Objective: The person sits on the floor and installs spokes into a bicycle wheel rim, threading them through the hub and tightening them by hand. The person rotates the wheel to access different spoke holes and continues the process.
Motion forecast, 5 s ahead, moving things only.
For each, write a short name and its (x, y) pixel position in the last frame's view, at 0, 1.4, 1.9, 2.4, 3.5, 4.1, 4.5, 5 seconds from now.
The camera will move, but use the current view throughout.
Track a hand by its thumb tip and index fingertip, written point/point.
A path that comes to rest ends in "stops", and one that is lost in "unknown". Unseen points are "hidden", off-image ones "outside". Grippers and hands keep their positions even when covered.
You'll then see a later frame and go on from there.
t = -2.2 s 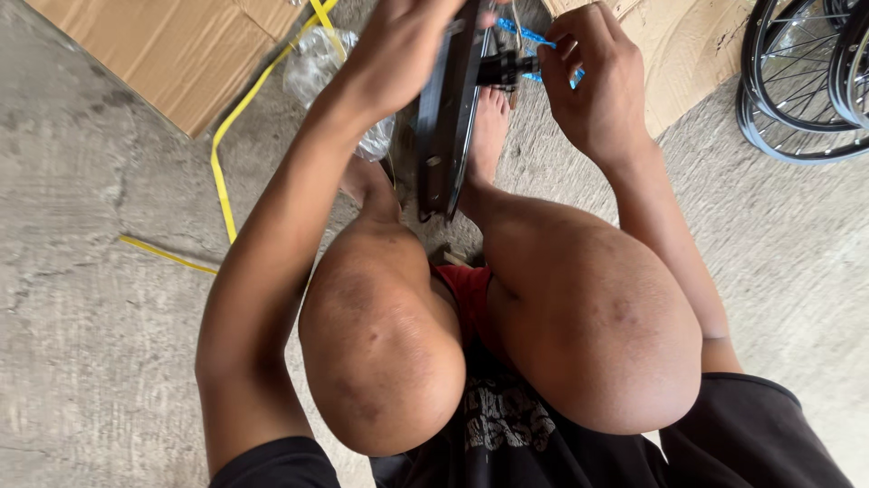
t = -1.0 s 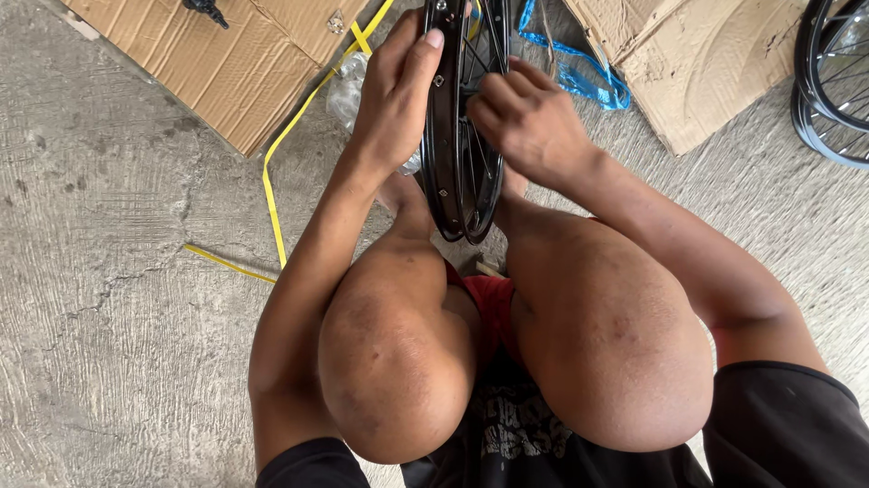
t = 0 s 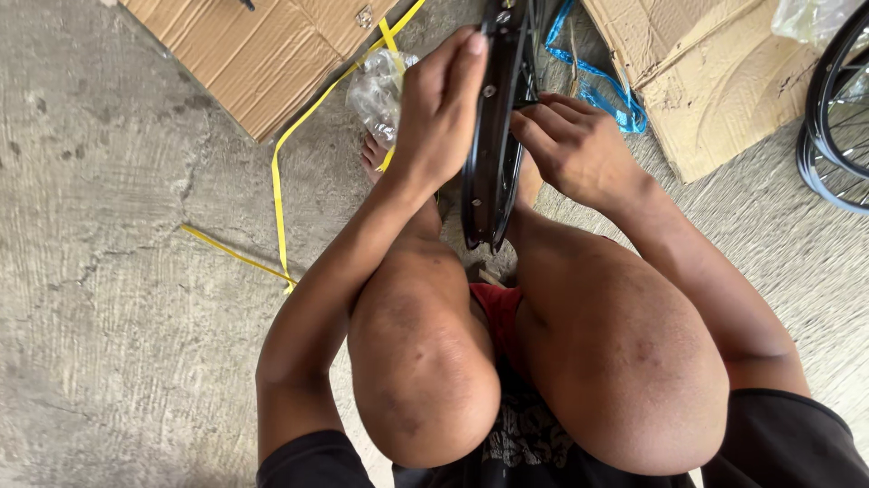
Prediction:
black spoked bicycle wheel: (500, 108) (528, 110) (534, 80) (543, 73) (547, 86) stops
left hand: (475, 41)/(482, 82) (535, 139)/(559, 99) (532, 138)/(553, 113) (558, 132)/(574, 106) (588, 125)/(611, 100) (587, 123)/(609, 101) (573, 124)/(587, 113) (568, 126)/(581, 114)
right hand: (531, 139)/(516, 118) (550, 131)/(558, 130) unknown

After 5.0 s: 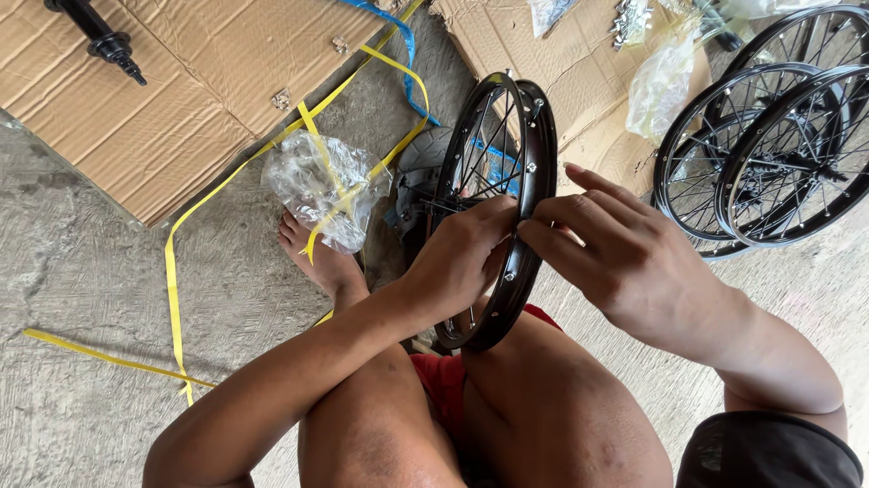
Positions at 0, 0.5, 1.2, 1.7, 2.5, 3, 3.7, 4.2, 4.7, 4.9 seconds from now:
small silver spoke nipple: hidden hidden (536, 222) (550, 223) (572, 221) (568, 218) (566, 219) (560, 222) stops
left hand: (511, 237)/(521, 227) (517, 237)/(528, 225) (521, 241)/(540, 224) (546, 239)/(552, 227) (556, 234)/(563, 221) (556, 233)/(560, 224) (553, 233)/(559, 219) (547, 237)/(554, 222) stops
right hand: (545, 256)/(526, 228) (543, 238)/(547, 223) (554, 241)/(555, 222) (561, 241)/(571, 226) (575, 231)/(590, 221) (574, 231)/(588, 222) (572, 227)/(590, 223) (564, 234)/(576, 221) (562, 243)/(579, 227) (561, 236)/(577, 226)

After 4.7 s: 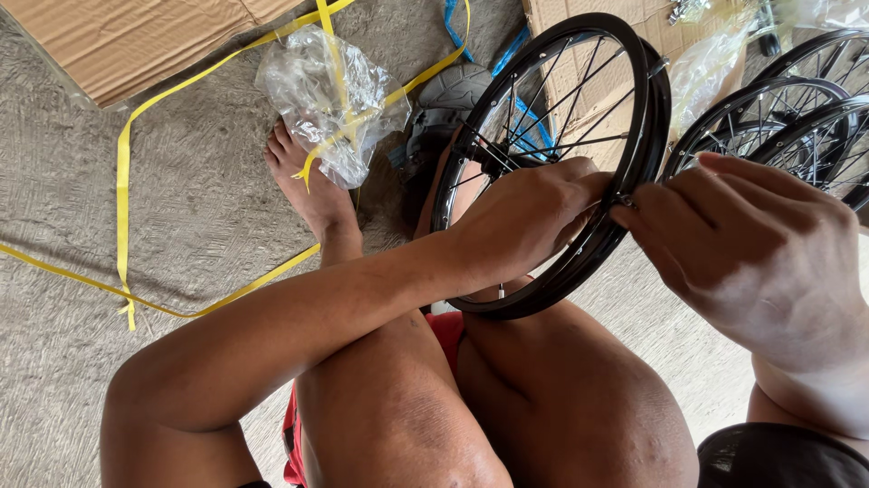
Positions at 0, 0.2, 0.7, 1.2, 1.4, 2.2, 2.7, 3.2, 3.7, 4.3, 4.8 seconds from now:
black spoked bicycle wheel: (546, 164) (545, 164) (546, 164) (546, 165) (547, 165) (551, 145) (558, 138) (514, 135) (471, 128) (464, 122) (478, 126)
left hand: (591, 212)/(604, 200) (592, 212)/(604, 198) (592, 214)/(603, 201) (596, 214)/(601, 201) (587, 216)/(597, 206) (549, 217)/(581, 177) (567, 185)/(583, 166) (506, 163)/(510, 171) (467, 93)/(490, 78) (471, 94)/(491, 75) (479, 103)/(497, 73)
right hand: (625, 220)/(649, 205) (627, 211)/(647, 203) (628, 214)/(646, 211) (618, 222)/(651, 215) (605, 225)/(646, 216) unknown

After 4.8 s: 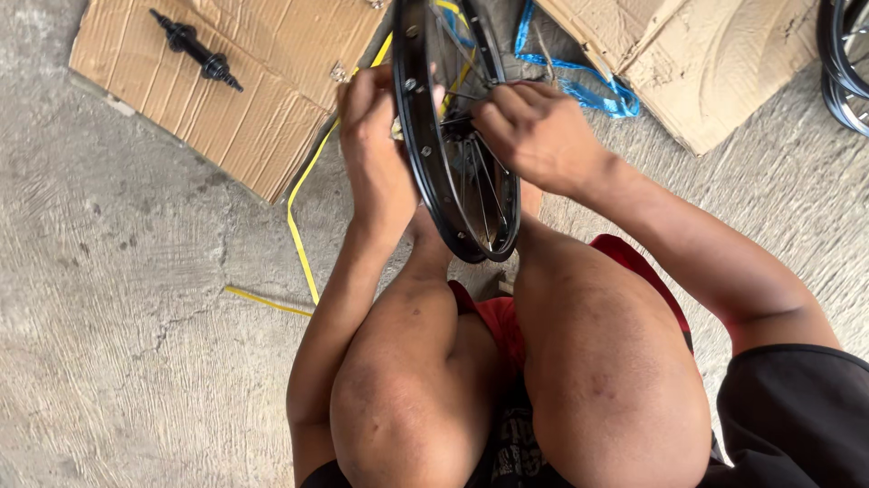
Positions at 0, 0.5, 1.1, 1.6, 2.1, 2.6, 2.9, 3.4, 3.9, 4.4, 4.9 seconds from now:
black spoked bicycle wheel: (456, 115) (471, 114) (481, 94) (464, 93) (484, 91) (486, 90) (504, 97) (509, 88) (505, 81) (513, 85) (497, 99)
left hand: (432, 101)/(429, 73) (445, 120)/(445, 87) (493, 162)/(471, 125) (438, 129)/(451, 103) (466, 138)/(475, 120) (457, 108)/(474, 68) (493, 114)/(476, 104) (492, 119)/(509, 127) (540, 130)/(547, 124) (541, 127)/(547, 137) (422, 138)/(417, 123)
right hand: (488, 126)/(487, 111) (498, 135)/(513, 122) (488, 110)/(504, 97) (474, 130)/(489, 123) (491, 131)/(496, 125) (500, 125)/(487, 105) (495, 116)/(493, 103) (499, 118)/(498, 86) (493, 118)/(492, 84) (486, 113)/(503, 96) (520, 125)/(511, 122)

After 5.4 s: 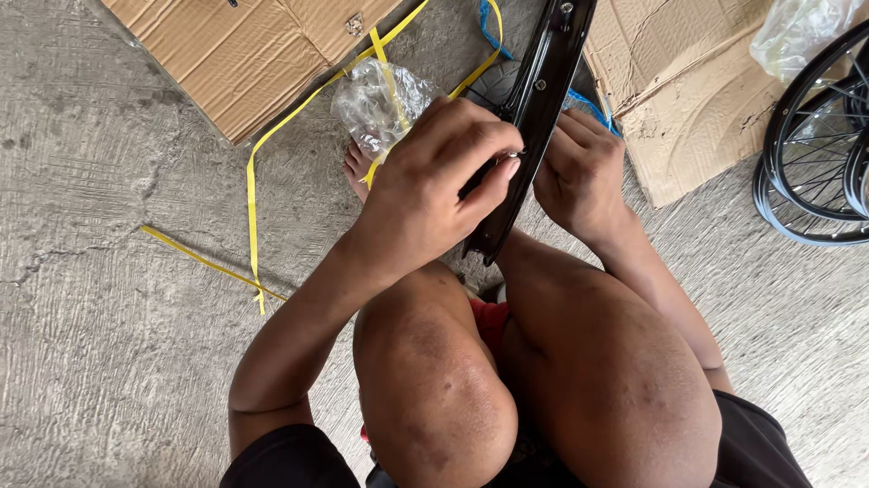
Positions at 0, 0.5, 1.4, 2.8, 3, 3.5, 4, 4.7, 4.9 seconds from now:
left hand: (512, 163)/(512, 141) (522, 167)/(527, 155) (516, 176)/(521, 159) (512, 180)/(539, 153) (511, 172)/(543, 140) (503, 178)/(541, 139) (519, 174)/(549, 127) (514, 165)/(557, 113) (512, 169)/(558, 111)
right hand: (533, 152)/(538, 149) (526, 156)/(536, 150) (518, 164)/(528, 150) (513, 166)/(534, 164) (515, 165)/(534, 162) (515, 160)/(529, 154) stops

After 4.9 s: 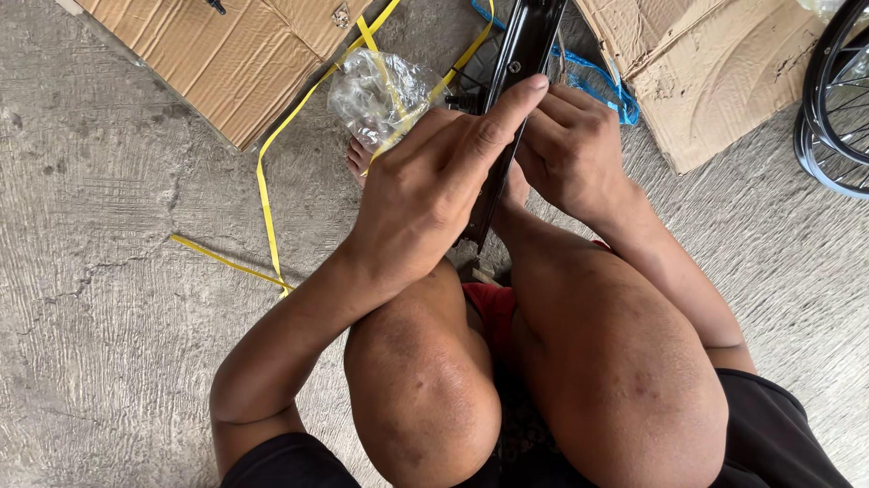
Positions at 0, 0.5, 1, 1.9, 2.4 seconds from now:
black spoked bicycle wheel: (508, 100) (511, 98) (513, 87) (486, 100) (490, 111)
left hand: (496, 148)/(526, 83) (497, 143)/(521, 84) (483, 128)/(526, 85) (417, 136)/(430, 103) (426, 145)/(446, 107)
right hand: (517, 136)/(526, 131) (518, 135)/(530, 133) (512, 133)/(525, 127) (466, 128)/(493, 124) (476, 130)/(493, 123)

